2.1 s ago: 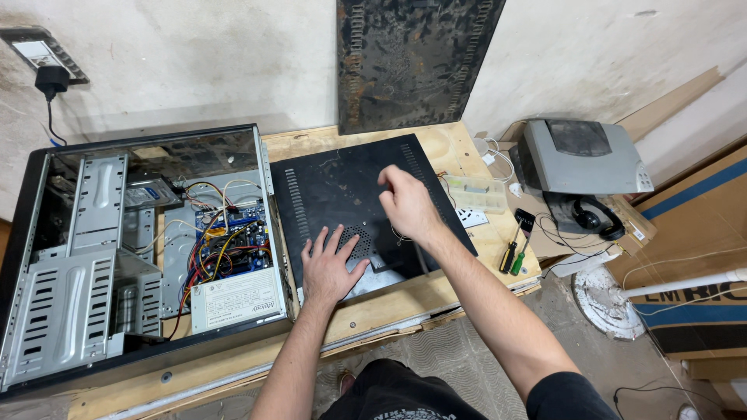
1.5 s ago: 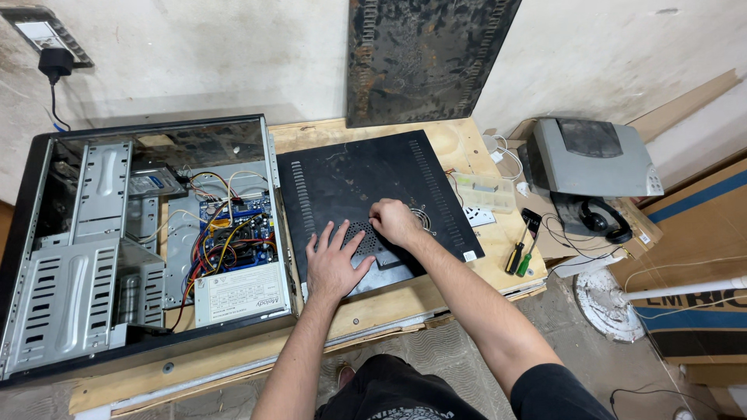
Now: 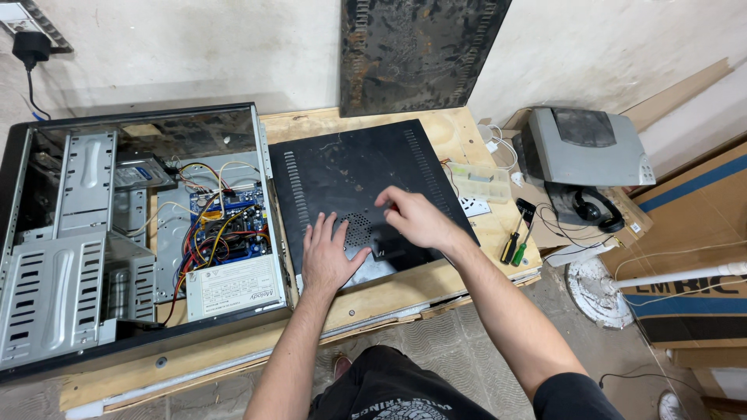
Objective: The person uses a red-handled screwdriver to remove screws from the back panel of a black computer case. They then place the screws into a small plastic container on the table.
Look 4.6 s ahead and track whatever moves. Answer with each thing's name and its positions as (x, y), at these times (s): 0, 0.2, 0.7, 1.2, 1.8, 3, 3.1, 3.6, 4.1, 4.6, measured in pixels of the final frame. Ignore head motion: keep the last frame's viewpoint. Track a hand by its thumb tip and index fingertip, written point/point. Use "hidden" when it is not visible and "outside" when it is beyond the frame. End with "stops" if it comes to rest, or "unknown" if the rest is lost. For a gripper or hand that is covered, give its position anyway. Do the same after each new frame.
red-handled screwdriver: (392, 207) (381, 191) (345, 193) (344, 193) (346, 192) (339, 184) (338, 182) (340, 190) (341, 184) (344, 185)
right hand: (387, 216)/(380, 208) (379, 178)/(365, 173) (346, 157)/(340, 155) (345, 156)/(340, 156) (345, 155)/(340, 155) (337, 175)/(328, 154) (331, 175)/(326, 154) (330, 176)/(332, 164) (331, 177)/(338, 150) (342, 170)/(339, 149)

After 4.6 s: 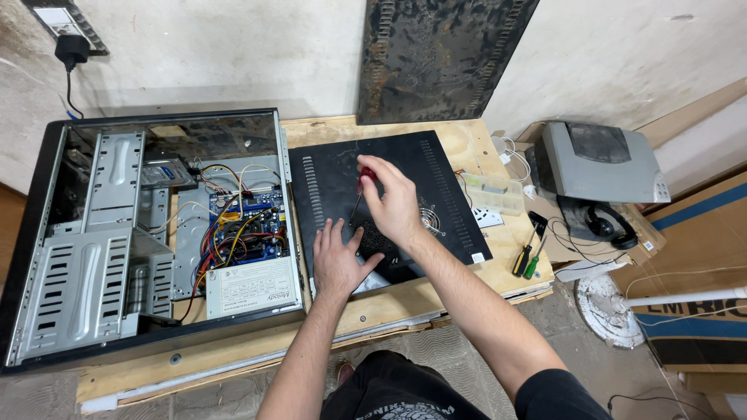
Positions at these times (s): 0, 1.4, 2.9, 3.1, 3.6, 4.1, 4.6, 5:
red-handled screwdriver: (363, 190) (366, 192) (370, 191) (394, 183) (358, 208) (344, 212) (348, 207) (346, 214)
right hand: (361, 176)/(359, 155) (357, 189)/(363, 161) (367, 189)/(370, 174) (387, 175)/(390, 161) (356, 217)/(357, 208) (348, 227)/(348, 218) (352, 219)/(349, 213) (351, 227)/(348, 218)

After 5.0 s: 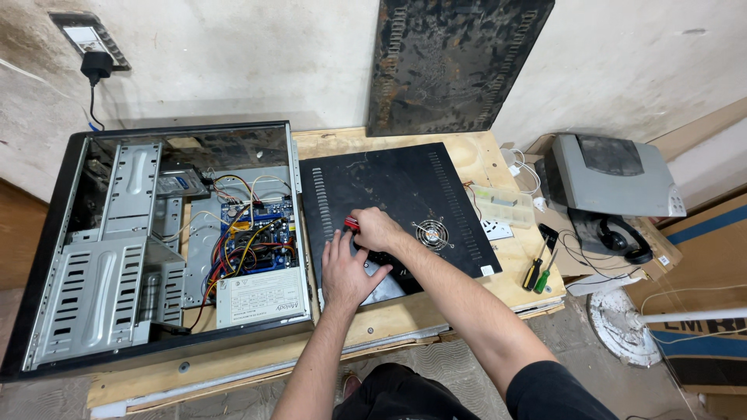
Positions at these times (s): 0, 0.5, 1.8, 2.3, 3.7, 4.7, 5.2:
red-handled screwdriver: (354, 224) (382, 234) (392, 227) (380, 233) (372, 233) stops
right hand: (358, 237)/(356, 228) (384, 245)/(384, 239) (393, 196)/(381, 215) (380, 198)/(375, 225) (385, 208)/(359, 218) (364, 225)/(367, 206) (383, 205)/(364, 204)

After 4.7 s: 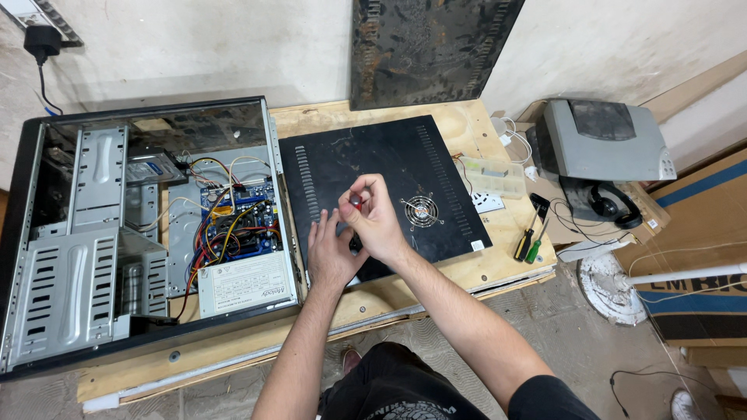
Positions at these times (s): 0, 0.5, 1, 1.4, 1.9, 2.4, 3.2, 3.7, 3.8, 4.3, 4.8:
red-handled screwdriver: (356, 205) (356, 209) (359, 210) (358, 205) (357, 203) (369, 187) (407, 239) (390, 237) (397, 240) (451, 226) (386, 203)
right hand: (347, 208)/(351, 187) (367, 185)/(347, 185) (374, 182)/(346, 184) (376, 172)/(345, 180) (369, 168)/(343, 172) (354, 167)/(358, 167) (352, 249)/(356, 245) (392, 243)/(389, 239) (397, 246)/(396, 241) (402, 241)/(403, 238) (353, 238)/(360, 234)

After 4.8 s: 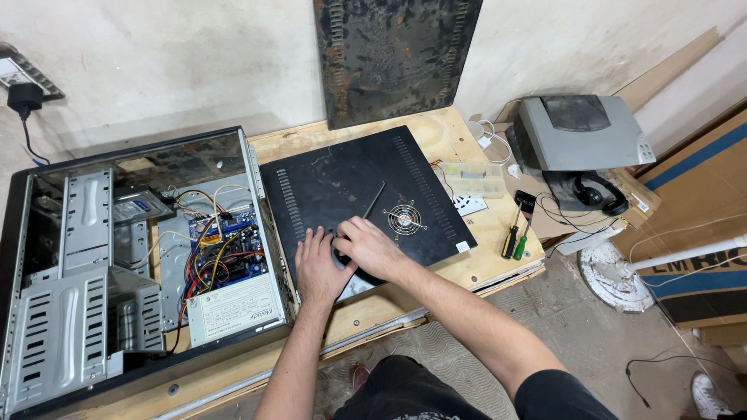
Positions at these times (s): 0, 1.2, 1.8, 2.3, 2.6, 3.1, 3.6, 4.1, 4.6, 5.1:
red-handled screwdriver: (366, 213) (357, 226) stops
right hand: (338, 251)/(344, 247) (374, 260)/(368, 254) (384, 265)/(383, 264) (384, 263)/(385, 261) (399, 263)/(389, 257) (388, 258)/(388, 257) (391, 261)/(387, 256) (399, 259)/(393, 253) (399, 254)/(396, 251) (401, 254)/(401, 253)

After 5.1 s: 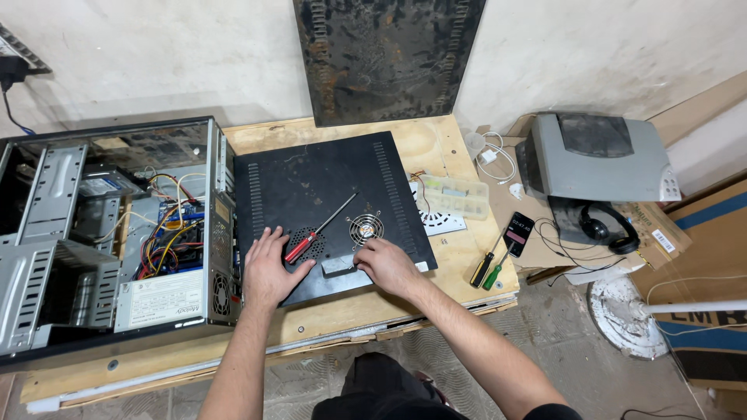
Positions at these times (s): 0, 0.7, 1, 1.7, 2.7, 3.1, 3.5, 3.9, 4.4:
right hand: (358, 266)/(359, 265) (369, 247)/(364, 243) (363, 258)/(355, 256) (364, 268)/(362, 268) (454, 241)/(449, 238) stops

